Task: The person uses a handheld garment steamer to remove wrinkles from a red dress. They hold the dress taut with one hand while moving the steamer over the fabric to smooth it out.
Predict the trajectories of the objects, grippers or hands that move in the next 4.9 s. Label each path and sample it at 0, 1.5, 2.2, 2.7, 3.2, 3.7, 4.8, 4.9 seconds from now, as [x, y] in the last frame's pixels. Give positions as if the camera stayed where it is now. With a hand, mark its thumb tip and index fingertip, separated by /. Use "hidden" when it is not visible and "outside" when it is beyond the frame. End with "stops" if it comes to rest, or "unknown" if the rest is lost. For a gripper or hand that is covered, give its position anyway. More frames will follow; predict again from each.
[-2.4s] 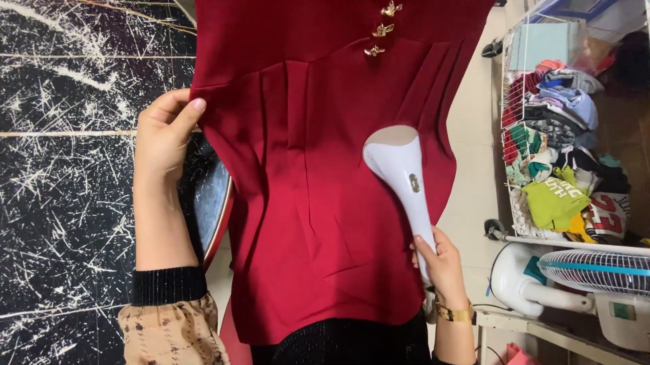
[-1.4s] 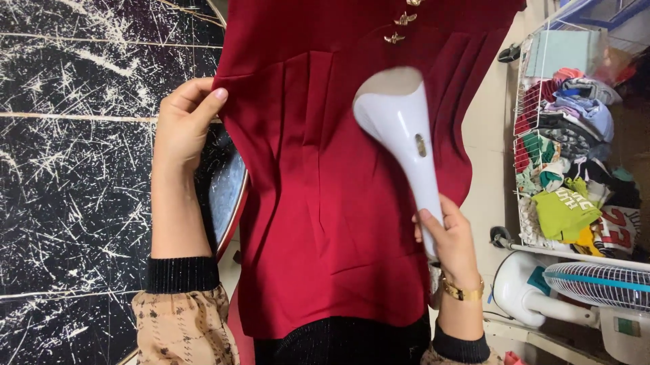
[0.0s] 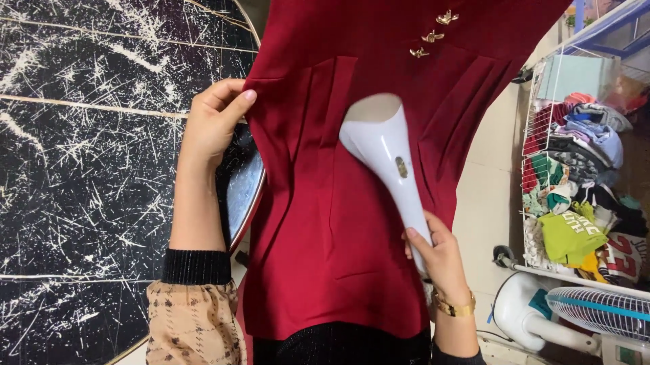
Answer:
white handheld garment steamer: [392, 168] [371, 150] [405, 153] [378, 188] [386, 164] [396, 193] [345, 186] [347, 177]
red dress with gold buttons: [340, 152] [333, 161] [343, 154] [339, 163] [337, 158] [340, 160] [364, 156] [367, 155]
left hand: [255, 91]/[258, 86] [241, 89]/[245, 88] [234, 82]/[240, 83] [235, 80]/[241, 83] [233, 81]/[240, 83] [249, 84]/[256, 82] stops
right hand: [412, 229]/[412, 210] [393, 231]/[396, 204] [414, 221]/[413, 206] [400, 246]/[399, 228] [402, 229]/[403, 213] [409, 257]/[410, 239] [368, 247]/[372, 224] [369, 242]/[375, 217]

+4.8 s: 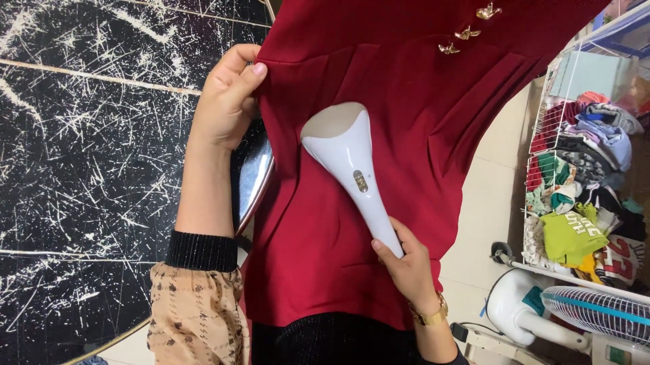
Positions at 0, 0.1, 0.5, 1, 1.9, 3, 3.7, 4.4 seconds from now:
white handheld garment steamer: [354, 176] [357, 168] [362, 144] [351, 194] [382, 151] [370, 238] [368, 222] [405, 260]
red dress with gold buttons: [381, 147] [384, 147] [389, 146] [378, 144] [353, 157] [363, 142] [362, 141] [373, 144]
right hand: [375, 241]/[380, 217] [377, 236]/[384, 211] [381, 224]/[387, 198] [374, 253]/[377, 230] [399, 228]/[400, 205] [411, 291]/[405, 267] [413, 273]/[405, 247] [449, 314]/[442, 287]

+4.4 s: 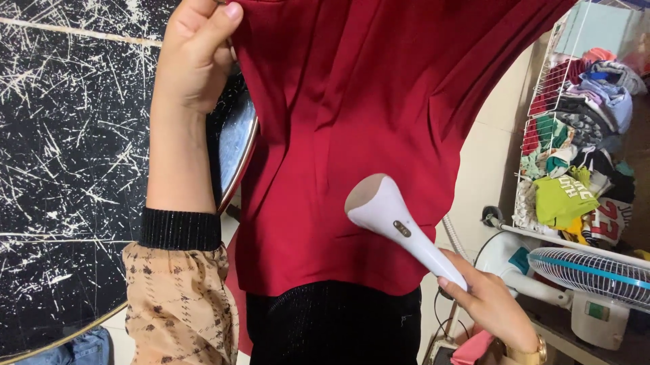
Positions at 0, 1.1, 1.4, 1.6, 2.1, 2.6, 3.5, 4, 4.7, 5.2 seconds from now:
white handheld garment steamer: [398, 227] [390, 221] [366, 199] [359, 193] [402, 226] [430, 225] [401, 213] [371, 206] [388, 216] [399, 170]
right hand: [441, 280]/[435, 253] [434, 271]/[427, 244] [411, 250]/[406, 222] [404, 243]/[398, 215] [445, 276]/[438, 251] [468, 278]/[464, 254] [444, 263]/[434, 239] [415, 254]/[408, 226] [430, 268]/[425, 240] [426, 231]/[429, 205]

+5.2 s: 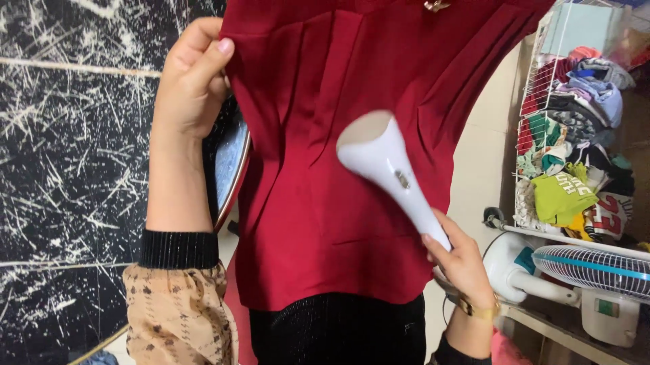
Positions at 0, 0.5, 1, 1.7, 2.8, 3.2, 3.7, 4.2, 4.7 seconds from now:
white handheld garment steamer: [394, 178] [438, 116] [426, 154] [442, 129] [442, 196] [496, 215] [496, 220] [491, 213] [491, 203]
red dress with gold buttons: [355, 109] [357, 113] [360, 116] [360, 108] [402, 102] [358, 101] [343, 104] [360, 113] [361, 112]
left hand: [230, 42]/[237, 38] [221, 43]/[229, 33] [227, 44]/[232, 36] [228, 43]/[233, 39] [375, 161]/[376, 132] [414, 284]/[435, 238] [404, 251]/[398, 250] [418, 283]/[406, 271] [416, 264]/[417, 232]
right hand: [425, 237]/[426, 212] [444, 188]/[454, 163] [435, 213]/[438, 191] [443, 198]/[450, 172] [443, 255]/[451, 234] [484, 267]/[486, 249] [488, 270]/[486, 253] [485, 268]/[486, 246] [483, 260]/[484, 238]

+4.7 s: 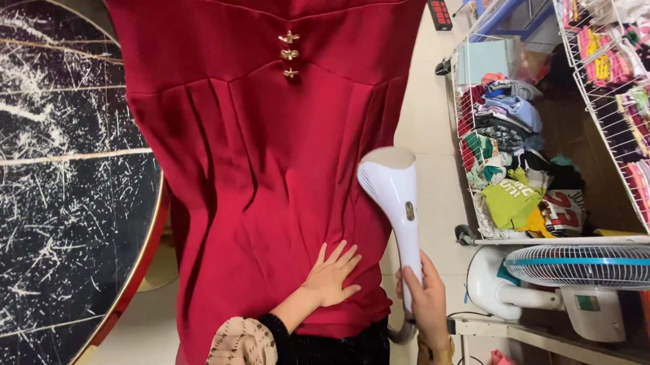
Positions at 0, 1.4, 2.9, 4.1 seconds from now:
white handheld garment steamer: [401, 213] [386, 150] [364, 154] [347, 199]
right hand: [405, 266]/[406, 246] [394, 209]/[396, 185] [370, 221]/[381, 194] [360, 254]/[366, 230]

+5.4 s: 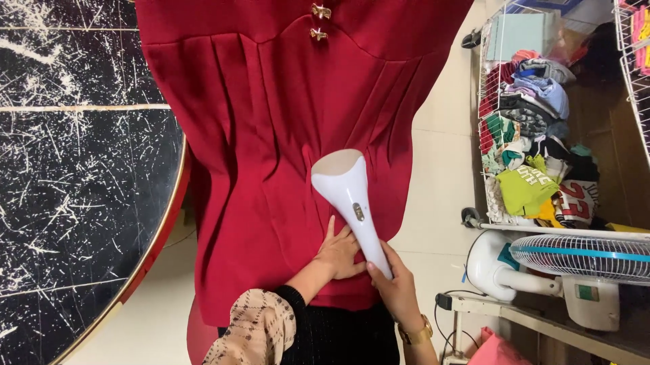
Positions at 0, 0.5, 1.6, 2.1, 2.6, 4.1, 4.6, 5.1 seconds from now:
white handheld garment steamer: [352, 210] [426, 161] [435, 197] [443, 204] [411, 211] [380, 210] [401, 158] [403, 142]
left hand: [372, 264]/[370, 232] [373, 263]/[372, 232] [391, 232]/[405, 219] [374, 255]/[381, 256] [373, 263]/[382, 239] [373, 264]/[378, 235] stops
right hand: [370, 263]/[376, 240] [425, 229]/[428, 210] [433, 247]/[432, 233] [441, 255]/[440, 239] [420, 264]/[421, 240] [391, 263]/[396, 241] [406, 219]/[418, 195] [406, 208]/[417, 183]

